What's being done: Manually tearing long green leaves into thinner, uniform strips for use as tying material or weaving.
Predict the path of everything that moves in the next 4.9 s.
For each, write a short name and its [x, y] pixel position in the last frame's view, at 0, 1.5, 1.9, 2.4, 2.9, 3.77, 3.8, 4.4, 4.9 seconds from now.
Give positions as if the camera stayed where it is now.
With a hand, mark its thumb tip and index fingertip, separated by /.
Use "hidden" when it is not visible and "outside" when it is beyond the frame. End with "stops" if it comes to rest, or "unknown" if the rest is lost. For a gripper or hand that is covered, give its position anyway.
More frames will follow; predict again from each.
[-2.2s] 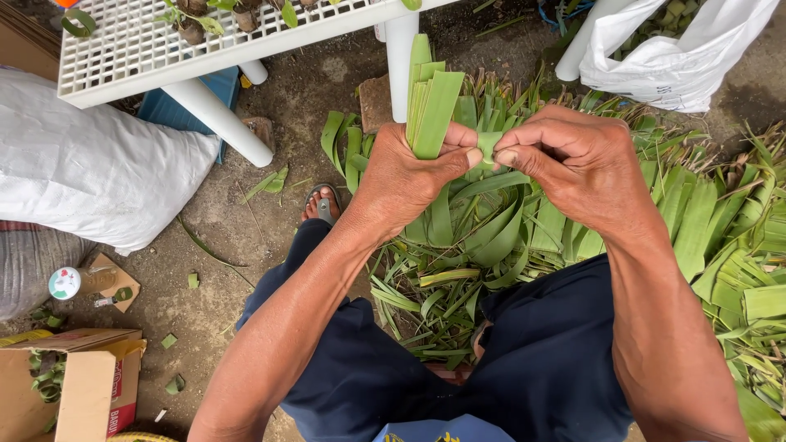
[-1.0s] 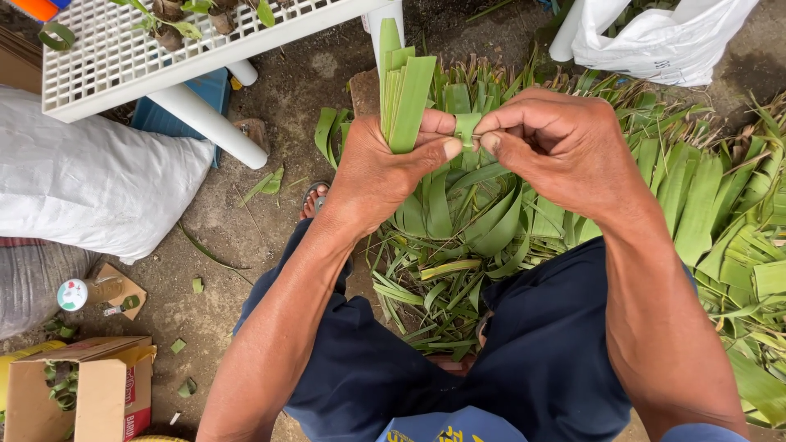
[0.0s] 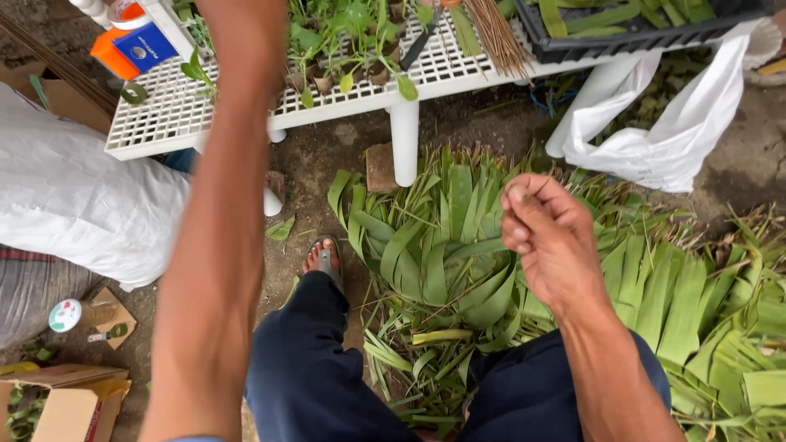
bundle of green leaf strips: hidden [414, 198] [412, 195] [420, 192] [428, 196] [429, 196] [428, 196] [424, 193] [431, 199]
green leaf strip: hidden [449, 201] [442, 209] [463, 196] [469, 200] [468, 201] [468, 200] [460, 197] [466, 202]
left hand: [350, 40]/[343, 34] [459, 207]/[464, 204] [452, 212]/[456, 203] [462, 213]/[469, 214] [488, 232]/[484, 222] [483, 232]/[484, 228] [483, 231]/[484, 228] [478, 228]/[479, 225] [482, 234]/[483, 233]

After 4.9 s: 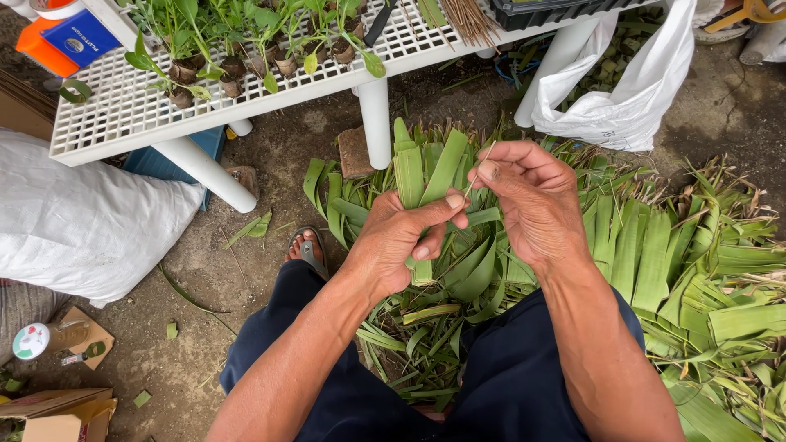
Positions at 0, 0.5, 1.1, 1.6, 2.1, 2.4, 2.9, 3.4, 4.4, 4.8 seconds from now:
bundle of green leaf strips: [409, 172] [413, 172] [405, 168] [343, 151] [358, 148] [420, 171] [388, 154] [426, 163] [402, 155] [399, 148]
green leaf strip: [443, 172] [446, 175] [426, 196] [380, 157] [407, 167] [457, 219] [457, 197] [466, 196] [463, 194] [449, 177]
thin wooden stick: [479, 169] [478, 182] [510, 171] [437, 248] hidden hidden hidden hidden hidden hidden
left hand: [462, 202]/[463, 201] [467, 206]/[467, 203] [425, 176]/[446, 183] [374, 147]/[384, 141] [398, 157]/[413, 166] [460, 202]/[466, 210] [438, 184]/[439, 157] [443, 191]/[459, 183] [451, 201]/[453, 192] [448, 183]/[443, 166]
right hand: [484, 169]/[488, 152] [488, 168]/[492, 157] [515, 160]/[515, 150] [438, 251]/[419, 250] [446, 207]/[448, 186] [480, 171]/[477, 159] [449, 191]/[451, 170] [460, 184]/[475, 174] [478, 178]/[456, 177] [479, 175]/[456, 147]

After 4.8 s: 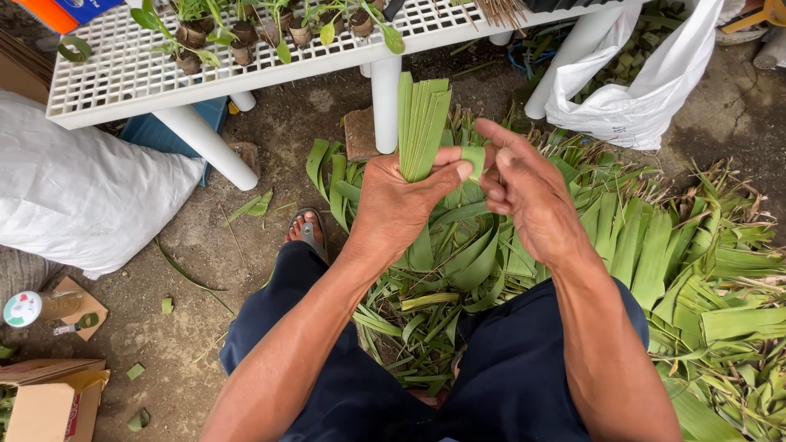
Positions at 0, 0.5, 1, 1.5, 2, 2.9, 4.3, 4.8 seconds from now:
bundle of green leaf strips: [421, 129] [419, 125] [452, 147] [455, 140] [422, 123] [423, 122] [421, 108] [407, 97]
green leaf strip: [472, 162] [459, 146] [465, 163] [468, 164] [472, 164] [472, 170] [470, 142] hidden
thin wooden stick: hidden [471, 166] hidden hidden hidden hidden hidden [505, 173]
left hand: [470, 168]/[466, 150] [455, 154]/[448, 135] [459, 162]/[463, 153] [461, 157]/[469, 158] [460, 178]/[467, 168] [455, 182]/[463, 172] [459, 150]/[462, 138] outside
right hand: [502, 162]/[478, 133] [473, 182]/[477, 156] [481, 180]/[476, 161] [483, 172]/[470, 166] [490, 171]/[485, 168] [482, 176]/[480, 170] [493, 155]/[489, 149] [520, 145]/[518, 135]

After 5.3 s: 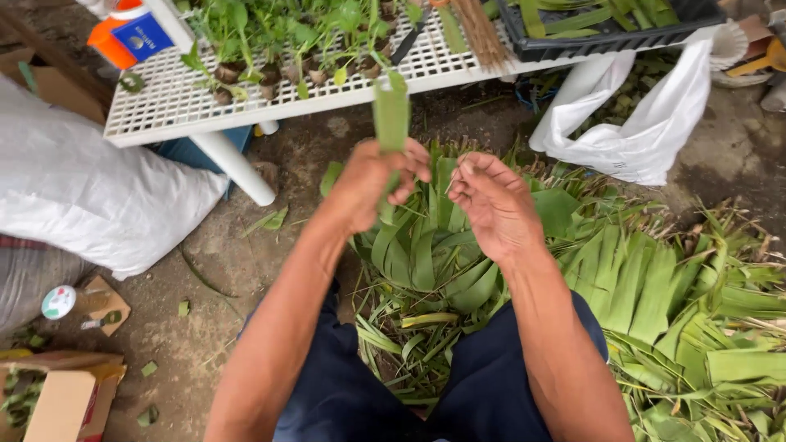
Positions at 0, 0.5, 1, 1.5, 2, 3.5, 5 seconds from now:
bundle of green leaf strips: [392, 123] [420, 170] [417, 165] [408, 168] [415, 169] [408, 170] [410, 174]
thin wooden stick: [452, 184] [466, 202] [469, 192] [458, 191] [479, 183] [474, 184] hidden
left hand: [410, 157]/[426, 156] [458, 211]/[463, 204] [462, 202]/[464, 195] [456, 203]/[456, 197] [432, 195]/[451, 178] [428, 186]/[447, 177] [453, 193]/[449, 205]
right hand: [465, 169]/[464, 161] [475, 183]/[475, 176] [476, 183]/[475, 178] [460, 187]/[460, 180] [486, 178]/[483, 172] [484, 174]/[484, 165] [478, 180]/[494, 159]

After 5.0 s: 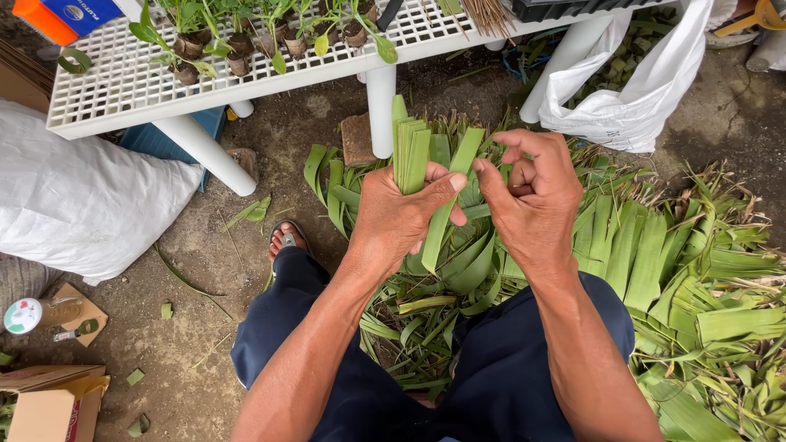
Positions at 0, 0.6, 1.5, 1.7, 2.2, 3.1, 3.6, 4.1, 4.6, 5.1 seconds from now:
bundle of green leaf strips: [411, 156] [420, 153] [422, 153] [420, 153] [416, 155] [409, 153] [397, 144] [419, 155] [455, 178] [414, 153]
green leaf strip: [451, 196] [479, 173] [464, 183] [465, 189] [469, 181] [469, 176] [449, 156] [457, 160] [459, 162] [461, 165]
left hand: [462, 175]/[457, 189] [460, 182]/[467, 182] [453, 174]/[462, 173] [467, 196]/[460, 175] [463, 193]/[465, 189] [462, 189]/[457, 175] [450, 164]/[440, 146] [452, 170]/[448, 157] [454, 172]/[471, 165] [454, 176]/[454, 165]
right hand: [485, 159]/[504, 134] [482, 160]/[492, 151] [465, 178]/[473, 169] [465, 178]/[474, 170] [474, 180]/[478, 176] [482, 170]/[473, 165] [473, 184]/[474, 159] [464, 188]/[468, 167] [476, 185]/[464, 180] [471, 186]/[471, 173]

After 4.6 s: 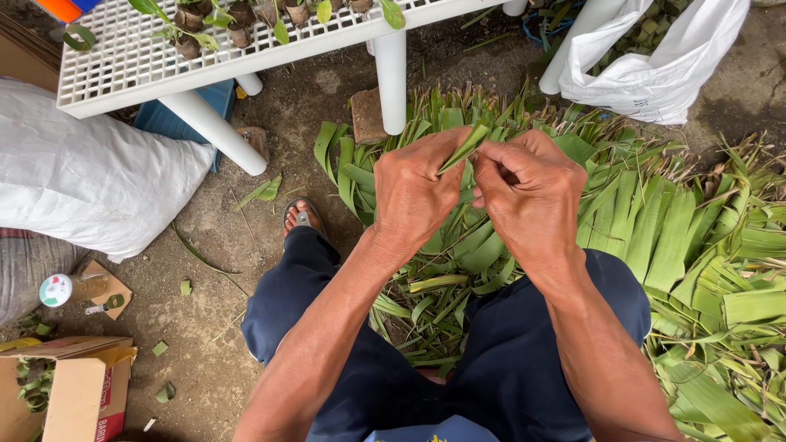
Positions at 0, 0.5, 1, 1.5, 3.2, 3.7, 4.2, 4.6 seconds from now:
bundle of green leaf strips: [462, 149] [419, 122] [425, 124] [431, 134] hidden [363, 91] [386, 106] [404, 108]
green leaf strip: [467, 131] [469, 134] [476, 155] [479, 173] hidden hidden hidden hidden
green leaf strip: hidden hidden hidden hidden hidden hidden [442, 131] [453, 145]
left hand: [461, 142]/[479, 134] [461, 147]/[461, 135] [459, 168]/[470, 157] [467, 178]/[474, 173] unknown
right hand: [485, 155]/[472, 150] [480, 157]/[479, 142] [488, 166]/[481, 154] [490, 185]/[486, 174] [516, 131]/[512, 121] [521, 126]/[509, 121] [499, 151]/[526, 116] [500, 105]/[491, 91]

